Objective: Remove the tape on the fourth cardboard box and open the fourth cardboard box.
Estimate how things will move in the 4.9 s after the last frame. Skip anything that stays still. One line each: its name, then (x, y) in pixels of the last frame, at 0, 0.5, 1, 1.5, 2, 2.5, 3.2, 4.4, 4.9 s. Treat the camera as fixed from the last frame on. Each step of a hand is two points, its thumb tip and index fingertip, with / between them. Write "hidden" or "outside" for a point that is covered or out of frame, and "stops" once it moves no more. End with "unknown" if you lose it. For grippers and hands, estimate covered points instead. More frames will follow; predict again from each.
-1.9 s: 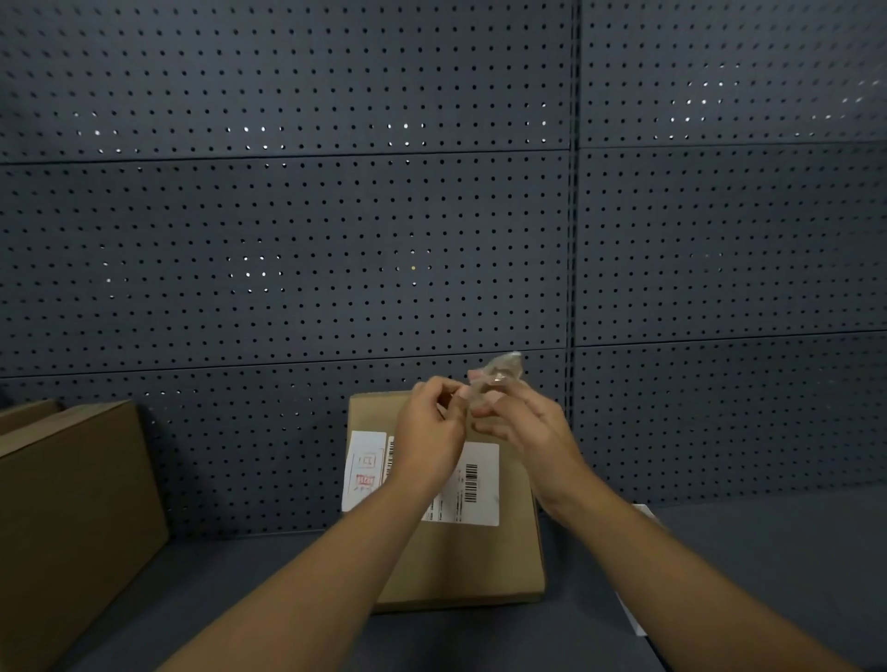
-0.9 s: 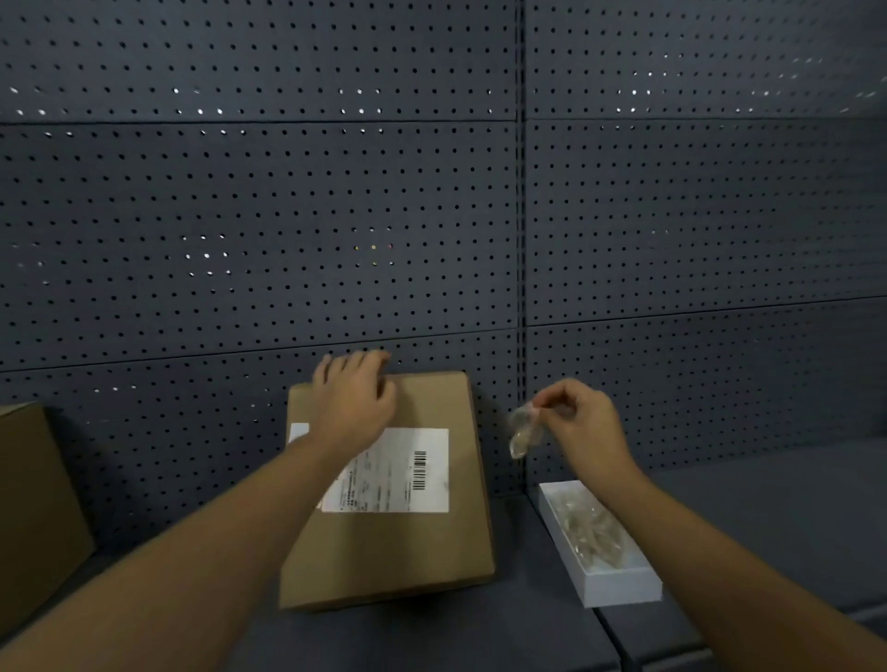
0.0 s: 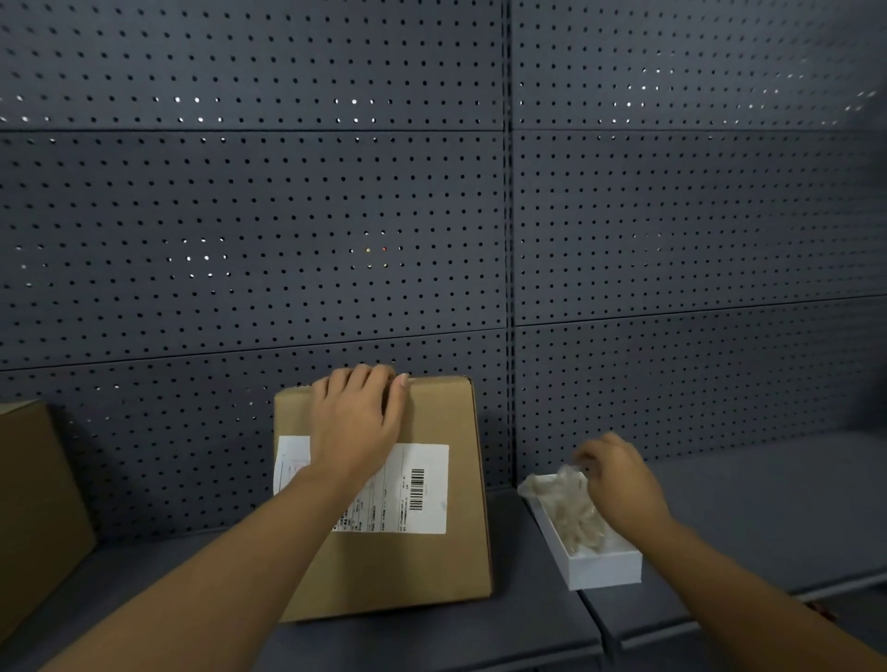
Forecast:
crumpled piece of clear tape: (554, 488) (536, 512) (565, 502) (576, 518) hidden hidden hidden hidden hidden
cardboard box with red-stamped shipping label: (383, 499) (381, 503) (382, 501) (381, 502) (381, 504) (370, 514) (346, 532) (345, 521) (380, 433)
left hand: (395, 378)/(389, 387) (391, 383)/(387, 390) (391, 389)/(388, 389) (390, 390)/(387, 388) (390, 393)/(388, 388) (393, 409)/(380, 386) (360, 437)/(338, 446) (294, 453)/(283, 407) (284, 499)/(271, 425)
right hand: (601, 473)/(577, 468) (527, 504)/(540, 502) (579, 495)/(576, 494) (578, 509)/(552, 502) (541, 463)/(524, 467) (442, 402)/(458, 387) (407, 380)/(442, 410) (424, 434)/(453, 373) (490, 384)/(524, 376)

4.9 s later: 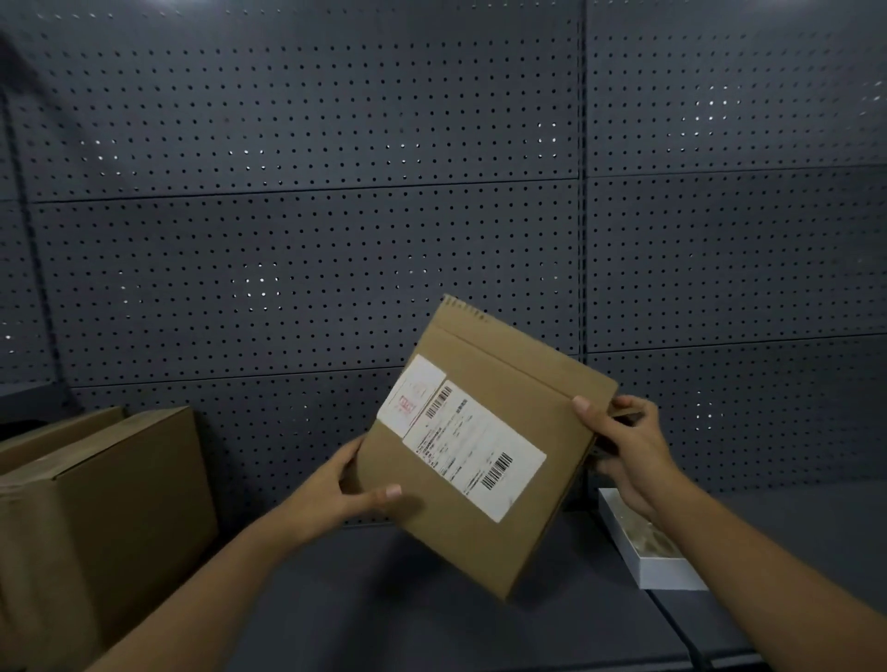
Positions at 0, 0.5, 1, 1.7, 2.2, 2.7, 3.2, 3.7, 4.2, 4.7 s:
cardboard box with red-stamped shipping label: (482, 443) (484, 481) (466, 503) (480, 542) (467, 553) (490, 564) (506, 556) (522, 585) (515, 623) (521, 622)
left hand: (404, 496)/(381, 434) (429, 443)/(389, 389) (507, 474)/(463, 414) (463, 529)/(439, 470) (424, 540)/(437, 507) (467, 529)/(479, 552) (448, 623)/(446, 550) outside/(460, 582) outside/(453, 608) (483, 646)/(451, 622)
right hand: (577, 405)/(606, 399) (565, 475)/(588, 444) (463, 393)/(492, 408) (464, 459)/(466, 466) (484, 531)/(449, 475) (534, 553)/(513, 485) (589, 541)/(577, 510) (665, 634)/(572, 566) outside/(570, 635) (573, 618)/(595, 636)

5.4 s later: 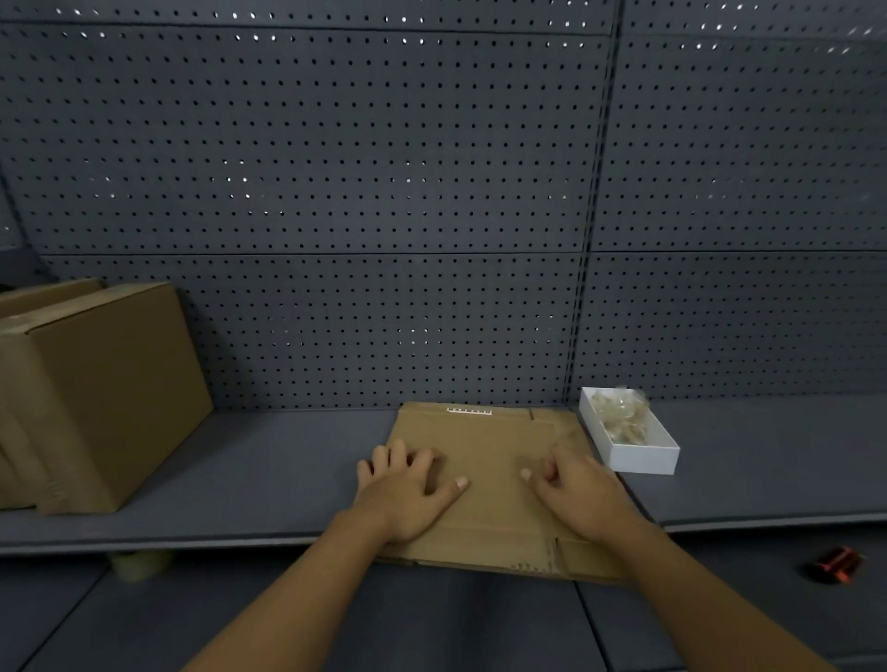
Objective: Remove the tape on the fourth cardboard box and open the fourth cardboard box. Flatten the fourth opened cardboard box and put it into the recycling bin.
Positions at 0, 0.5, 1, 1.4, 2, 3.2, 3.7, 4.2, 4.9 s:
cardboard box with red-stamped shipping label: (492, 488) (495, 490) (485, 493) (524, 486) outside outside outside outside outside
left hand: (462, 476)/(439, 461) (441, 456)/(387, 433) (431, 460)/(385, 438) (461, 446)/(419, 409) outside/(884, 571) outside outside outside outside
right hand: (527, 467)/(552, 482) (569, 478)/(592, 482) (575, 468)/(585, 490) (654, 442)/(650, 438) outside outside outside outside outside

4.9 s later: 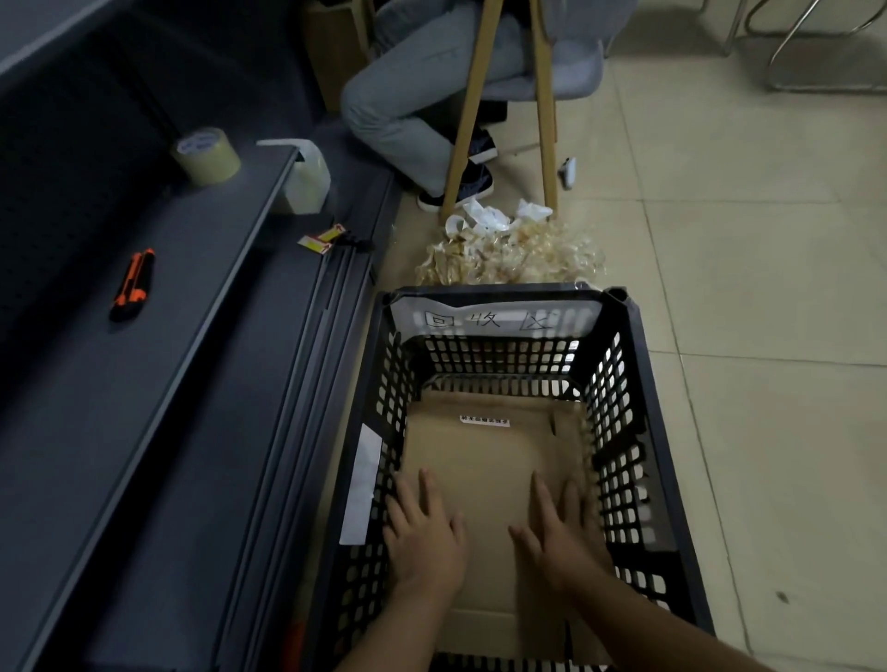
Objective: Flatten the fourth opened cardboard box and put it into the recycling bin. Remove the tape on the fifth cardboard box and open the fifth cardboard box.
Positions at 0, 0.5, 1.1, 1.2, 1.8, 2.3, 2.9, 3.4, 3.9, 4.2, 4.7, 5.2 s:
left hand: (457, 496)/(420, 453) (454, 517)/(422, 466) (466, 525)/(454, 511) (478, 517)/(457, 496) (239, 534)/(224, 463) unknown
right hand: (512, 518)/(542, 466) (517, 520)/(531, 468) (519, 502)/(517, 460) (516, 502)/(516, 463) (388, 512)/(396, 455) outside unknown

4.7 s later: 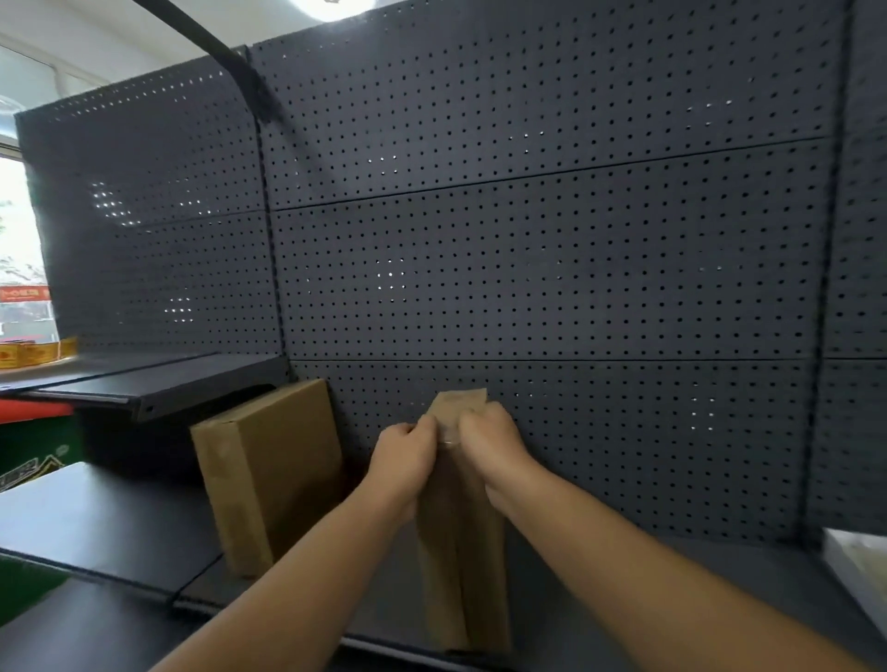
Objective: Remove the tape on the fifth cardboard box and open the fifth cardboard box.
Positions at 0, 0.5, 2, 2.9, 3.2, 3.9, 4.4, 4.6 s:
cardboard box with shipping label and handwritten sticker: (462, 524) (634, 540) (634, 527) stops
left hand: (432, 421)/(445, 449) (600, 426)/(599, 419) (572, 417)/(599, 421) (580, 406)/(599, 407) stops
right hand: (459, 417)/(464, 412) (626, 427)/(616, 400) (613, 434)/(619, 435) (602, 427)/(592, 430) (595, 431)/(586, 433) (587, 435)/(593, 443) (591, 425)/(607, 435) (594, 423)/(607, 431)

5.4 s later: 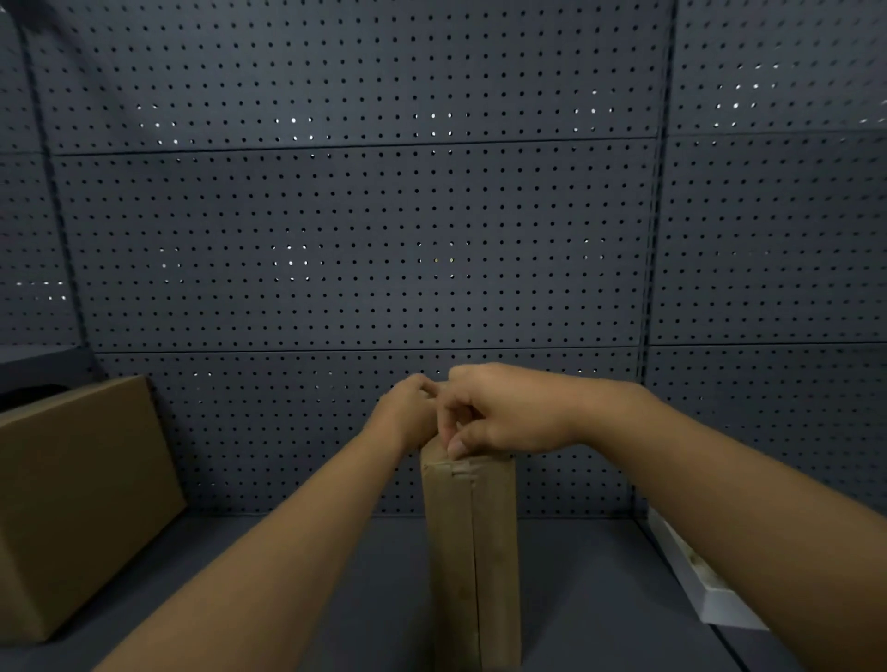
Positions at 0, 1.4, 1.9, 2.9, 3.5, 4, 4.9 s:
cardboard box with shipping label and handwritten sticker: (471, 540) (473, 526) (478, 539) (483, 522) (480, 520) (442, 515) (445, 515)
strip of clear packing tape: (455, 452) (487, 569) (521, 588) (513, 424) (539, 413) (531, 400) (549, 420)
left hand: (442, 413)/(437, 406) (512, 417)/(504, 408) (550, 465)/(525, 419) (418, 399)/(374, 419) (474, 400)/(472, 409) (431, 398)/(435, 391) (434, 400)/(441, 390)
right hand: (448, 446)/(447, 444) (512, 608)/(532, 610) (506, 556)/(569, 593) (514, 399)/(549, 402) (579, 393)/(557, 382) (504, 392)/(516, 404) (556, 412)/(545, 414)

